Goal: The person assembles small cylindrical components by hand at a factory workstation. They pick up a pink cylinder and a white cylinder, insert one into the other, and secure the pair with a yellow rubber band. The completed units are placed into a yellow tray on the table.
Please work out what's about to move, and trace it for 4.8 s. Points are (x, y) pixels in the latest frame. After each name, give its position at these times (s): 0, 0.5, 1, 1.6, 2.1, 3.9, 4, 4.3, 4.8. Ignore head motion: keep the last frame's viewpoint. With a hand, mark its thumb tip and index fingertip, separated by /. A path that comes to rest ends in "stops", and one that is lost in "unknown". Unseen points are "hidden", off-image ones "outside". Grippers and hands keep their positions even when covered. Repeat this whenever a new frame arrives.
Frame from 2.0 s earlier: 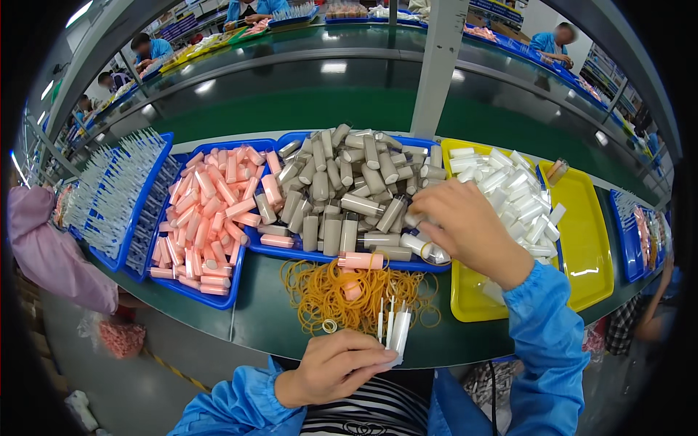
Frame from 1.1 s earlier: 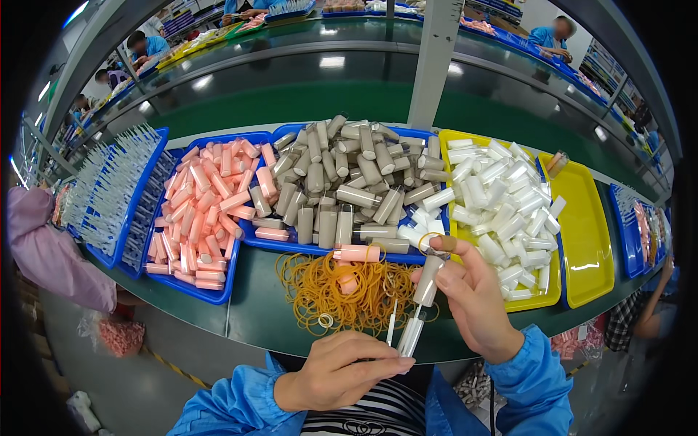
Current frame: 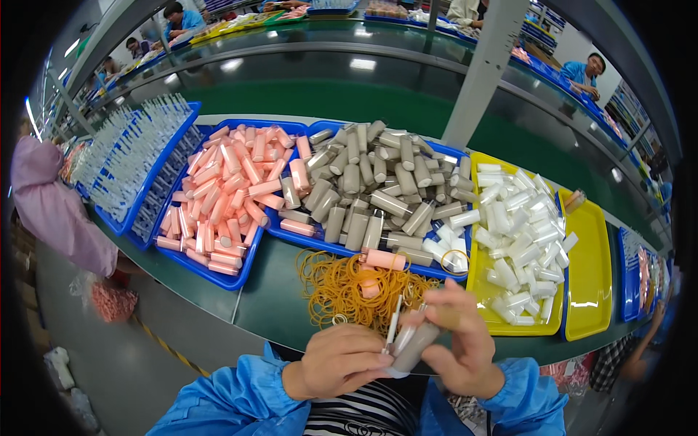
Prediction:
clear three-prong applicator holder: (397, 354) (332, 303) (406, 344) (408, 349) (402, 345) (385, 334) (382, 330) (397, 322) (401, 337)
gray cylinder: (416, 347) (344, 285) (421, 336) (423, 343) hidden (393, 310) (387, 303) (403, 293) hidden
pink cylinder: (384, 259) (362, 261) (451, 282) (455, 291) (421, 331) (395, 333) (390, 328) (407, 318) (413, 343)
yellow rubber band: (455, 262) (455, 262) (455, 262) (455, 262) (455, 262) (468, 256) (466, 261) (440, 328) (430, 320)
left hand: (385, 367)/(383, 351) (335, 320)/(336, 306) (379, 364)/(417, 360) (383, 371)/(419, 366) (391, 359)/(402, 349) (408, 347)/(403, 324) (406, 341)/(400, 319) (427, 333)/(425, 313) (412, 351)/(409, 330)
right hand: (420, 339)/(426, 307) (390, 263)/(394, 249) (462, 278)/(451, 253) (460, 295)/(460, 263) (425, 333)/(428, 301) (462, 259)/(468, 255) (464, 263)/(469, 259) (450, 324)/(450, 308) (427, 349)/(434, 307)

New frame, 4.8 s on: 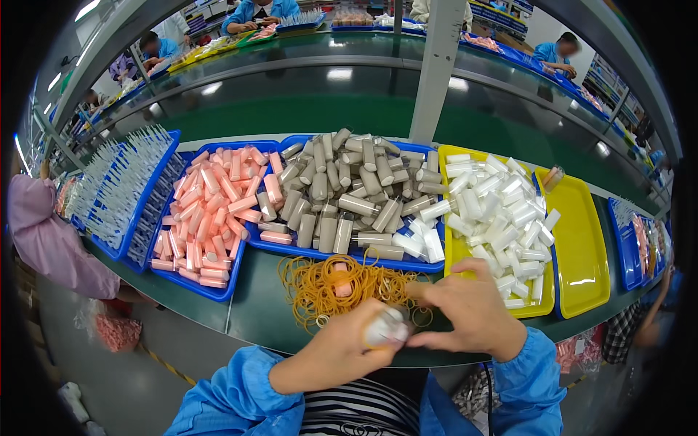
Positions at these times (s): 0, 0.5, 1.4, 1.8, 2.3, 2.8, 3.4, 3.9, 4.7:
clear three-prong applicator holder: (385, 331) (347, 314) (401, 329) (408, 341) (410, 339) (417, 341) (582, 210) (553, 185) (559, 183)
pink cylinder: (397, 336) (359, 321) (418, 325) (422, 325) (425, 332) (447, 336) hidden hidden hidden
yellow rubber band: (408, 311) (419, 301) (390, 332) (411, 326) (413, 332) (427, 339) hidden hidden hidden
left hand: (398, 345)/(392, 324) (398, 314)/(377, 286) (429, 342)/(414, 269) (411, 335)/(429, 310) (406, 343)/(414, 305) (406, 362)/(414, 319) (394, 370)/(409, 341) (368, 339)/(378, 320) (173, 244)/(171, 235)
right hand: (412, 341)/(413, 299) (549, 264)/(516, 246) (405, 359)/(410, 300) (408, 360)/(425, 290) (411, 347)/(429, 298) (436, 353)/(449, 308) (591, 218)/(606, 201) (561, 184)/(567, 172) (483, 283)/(484, 273)

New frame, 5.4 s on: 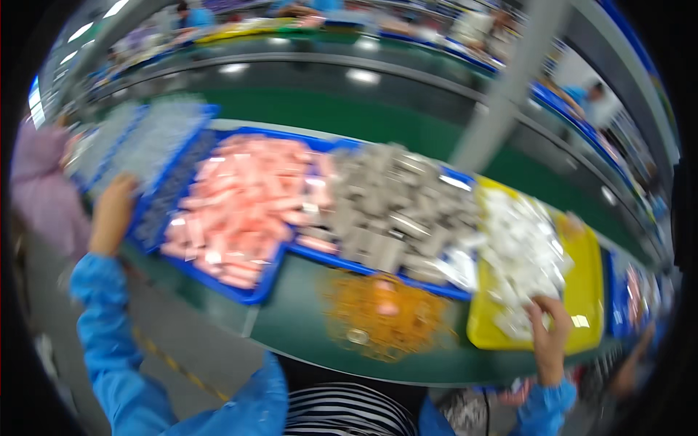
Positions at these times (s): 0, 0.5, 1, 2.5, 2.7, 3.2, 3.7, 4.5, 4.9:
clear three-prong applicator holder: hidden (133, 193) (432, 334) (414, 329) (391, 310) (417, 330) (437, 348) (432, 342) (396, 317)
white cylinder: hidden (496, 292) (493, 291) (427, 318) (403, 297) (428, 323) (446, 344) (446, 326) (391, 298)
gray cylinder: (423, 275) (423, 275) (423, 275) (423, 275) (426, 275) (471, 269) (472, 297) (455, 338) (409, 302)
left hand: (130, 196)/(134, 182) (128, 205)/(125, 177) (409, 365)/(435, 360) (402, 348)/(403, 337) (384, 329)/(377, 313) (399, 359)/(422, 347) (416, 376)/(437, 364) (419, 363)/(426, 345) (388, 339)/(383, 322)
right hand: (534, 309)/(536, 302) (496, 306)/(510, 289) (493, 298)/(503, 279) (459, 305)/(462, 278) (433, 293)/(434, 272) (468, 282)/(469, 247) (476, 301)/(472, 267) (448, 349)/(461, 307) (439, 295)/(439, 260)

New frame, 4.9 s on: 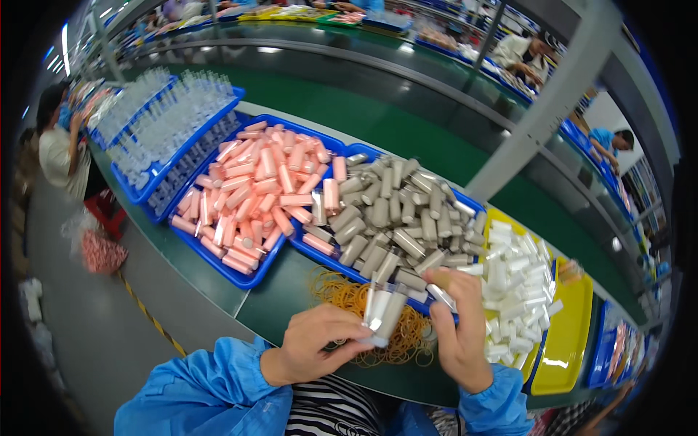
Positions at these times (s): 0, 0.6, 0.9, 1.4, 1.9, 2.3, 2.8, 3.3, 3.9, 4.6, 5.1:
clear three-prong applicator holder: (377, 325) (306, 294) (334, 297) (385, 327) (397, 310) (333, 237) (389, 308) (420, 361) (408, 346) (413, 360) (407, 379)
white cylinder: (376, 306) (295, 283) (326, 285) (380, 312) (392, 290) (325, 219) (383, 291) (416, 348) (405, 330) (409, 346) (405, 360)
gray cylinder: (392, 314) (314, 282) (347, 278) (399, 322) (414, 298) (346, 226) (406, 301) (432, 356) (421, 337) hidden hidden
pink cylinder: (300, 215) (301, 209) (345, 293) (418, 302) (370, 280) (410, 287) (458, 294) (468, 327) (449, 325) (424, 356) (418, 372)
left hand: (366, 344)/(364, 327) (311, 311)/(309, 296) (335, 321)/(339, 306) (374, 352)/(395, 344) (383, 328)/(398, 322) (320, 255)/(319, 235) (372, 333)/(395, 327) (386, 388)/(423, 379) (380, 370)/(416, 365) (409, 377)/(420, 321) (417, 370)/(427, 358)
right hand: (421, 312)/(427, 280) (322, 223)/(313, 205) (364, 329)/(345, 307) (448, 298)/(446, 290) (440, 299)/(447, 277) (367, 298)/(364, 280) (451, 294)/(456, 265) (470, 286)/(461, 316) (455, 311)/(447, 295) (419, 351)/(424, 322) (400, 393)/(426, 342)

